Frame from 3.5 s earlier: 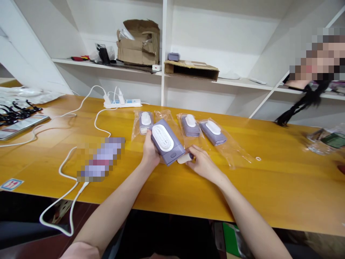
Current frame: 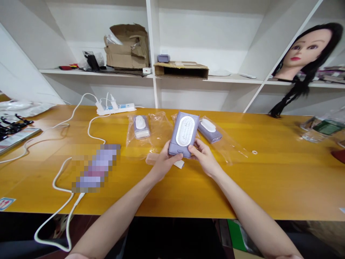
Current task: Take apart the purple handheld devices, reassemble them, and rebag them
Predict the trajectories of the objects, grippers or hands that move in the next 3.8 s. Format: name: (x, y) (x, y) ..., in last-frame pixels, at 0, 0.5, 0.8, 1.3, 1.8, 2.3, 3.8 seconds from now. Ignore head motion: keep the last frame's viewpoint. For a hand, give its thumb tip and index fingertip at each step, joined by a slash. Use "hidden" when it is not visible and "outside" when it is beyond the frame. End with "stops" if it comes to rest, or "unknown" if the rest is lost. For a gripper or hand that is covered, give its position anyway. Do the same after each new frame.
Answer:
purple device body: (184, 134) (182, 135) (183, 136) (191, 138) (193, 141) (196, 143) (159, 142)
white oval brush pad: (185, 131) (183, 131) (183, 131) (196, 140) (198, 145) (201, 152) (167, 133)
left hand: (184, 153)/(179, 141) (185, 155)/(180, 146) (184, 153)/(180, 143) (184, 156)/(178, 139) (186, 161)/(183, 146) (178, 157)/(175, 141) (173, 148)/(169, 139)
right hand: (188, 145)/(186, 141) (188, 145)/(186, 141) (187, 145)/(186, 143) (205, 136)/(198, 135) (211, 133)/(195, 132) (213, 130)/(206, 127) (173, 165)/(180, 147)

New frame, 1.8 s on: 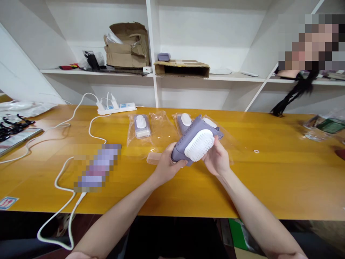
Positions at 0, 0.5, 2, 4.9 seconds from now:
purple device body: (195, 140) (197, 143) (160, 141) (169, 148)
purple end cap: (180, 154) (177, 152) (182, 156) (177, 170)
white oval brush pad: (199, 145) (202, 152) (168, 132) (172, 144)
left hand: (187, 160)/(184, 146) (179, 156)/(176, 140) (174, 148)/(170, 139) unknown
right hand: (213, 132)/(196, 131) (215, 130)/(207, 126) (174, 164)/(181, 146) (178, 173)/(173, 162)

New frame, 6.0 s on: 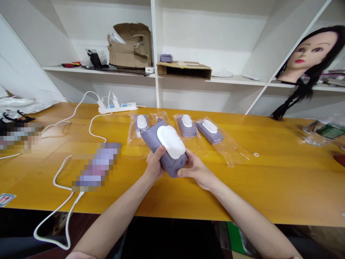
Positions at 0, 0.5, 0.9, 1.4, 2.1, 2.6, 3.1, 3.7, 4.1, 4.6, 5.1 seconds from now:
purple device body: (165, 146) (167, 147) (165, 144) (171, 139) (172, 140) (164, 143) (162, 143) (162, 143) (151, 136) (143, 135) (172, 144)
purple end cap: (176, 166) (177, 168) (178, 159) (186, 155) (181, 161) (181, 160) (181, 160) (185, 164) (182, 160) (203, 172) (203, 169)
white oval brush pad: (171, 142) (178, 142) (172, 134) hidden hidden (173, 134) (171, 135) (168, 138) (155, 131) (147, 129) (176, 141)
left hand: (166, 144)/(166, 141) (178, 148)/(174, 137) (164, 136)/(167, 134) (177, 145)/(169, 143) (173, 142)/(169, 136) (178, 147)/(166, 139) (175, 153)/(171, 148) (164, 142)/(168, 137) (157, 136)/(161, 131) (149, 134)/(152, 129) (174, 146)/(179, 140)
right hand: (174, 175)/(174, 150) (172, 177)/(176, 155) (175, 167)/(179, 146) (179, 162)/(182, 153) (175, 167)/(176, 155) (179, 163)/(180, 156) (174, 164)/(180, 148) (175, 175)/(178, 152) (173, 173)/(178, 153) (205, 190)/(197, 163) (204, 185)/(200, 160)

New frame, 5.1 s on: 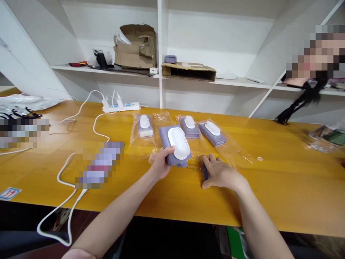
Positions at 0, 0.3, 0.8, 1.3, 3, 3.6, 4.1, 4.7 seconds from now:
purple device body: (175, 145) (179, 149) (184, 148) (186, 148) (186, 154) (189, 158) (190, 159) (183, 155)
purple end cap: (205, 171) (208, 170) (212, 177) stops
white oval brush pad: (178, 142) (183, 147) (191, 140) (193, 140) (185, 145) (191, 154) (195, 153) (200, 145)
left hand: (177, 147)/(182, 141) (178, 146)/(180, 142) (174, 142)/(181, 138) (170, 138)/(177, 137) (173, 149)/(176, 145) (184, 159)/(185, 141) (185, 152)/(186, 144) (174, 149)/(178, 147)
right hand: (206, 187)/(202, 162) (199, 166)/(199, 157) (190, 158)/(186, 154) (193, 153)/(189, 155) (205, 160)/(200, 131) (195, 175)/(190, 141) (199, 171)/(192, 138) (200, 152)/(202, 141)

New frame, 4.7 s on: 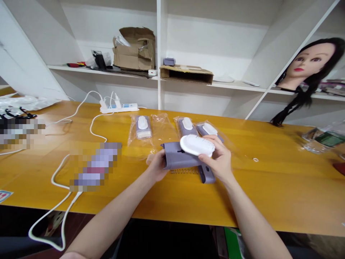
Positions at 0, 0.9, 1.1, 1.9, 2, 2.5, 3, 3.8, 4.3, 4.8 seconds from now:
purple device body: (181, 156) (161, 141) (161, 142) (167, 141) stops
purple end cap: (206, 175) (206, 175) (206, 175) (206, 175) (206, 175) (206, 175) (206, 175) (212, 173) (192, 162) (193, 165)
white oval brush pad: (197, 146) (183, 185) (178, 188) stops
clear plastic bag: (188, 129) (188, 129) (188, 129) (188, 129) (188, 129) (188, 129) (188, 129) (188, 129) (188, 129) (194, 133)
left hand: (172, 150)/(175, 148) (155, 138)/(156, 131) (155, 137)/(159, 133) (158, 137)/(156, 128) (158, 140)/(158, 128) (160, 138)/(162, 135) (177, 159)/(179, 157) (203, 206)/(217, 190) (188, 177)/(192, 175) (192, 186)/(197, 179)
right hand: (197, 152)/(199, 142) (188, 189)/(184, 180) (184, 197)/(183, 184) (184, 167)/(185, 167) (187, 161)/(187, 163) (198, 149)/(194, 153) (201, 147)/(205, 143) (206, 143)/(206, 141) (195, 149)/(187, 144) (192, 146)/(196, 128)

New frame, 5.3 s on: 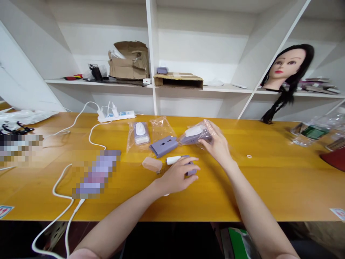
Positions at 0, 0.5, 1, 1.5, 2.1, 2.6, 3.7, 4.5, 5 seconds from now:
purple device with white brush: (195, 134) (195, 133) (164, 140) (169, 143) (186, 146) (202, 142) (205, 144) (173, 146) (169, 150)
clear plastic bag: (196, 135) (200, 135) (172, 143) (176, 147) (173, 141) (196, 139) (182, 135) stops
left hand: (197, 177)/(202, 172) (178, 145)/(184, 138) (143, 132)/(149, 128) (144, 132)/(151, 126) (138, 127)/(151, 125) (198, 167)/(199, 144) (174, 131)/(184, 130) unknown
right hand: (201, 138)/(205, 120) (205, 147)/(225, 125) (192, 161)/(186, 161) (193, 154)/(187, 172) (201, 156)/(203, 158) (210, 151)/(216, 154) (224, 156)/(225, 153) (183, 164)/(186, 163) (174, 176)/(175, 166)

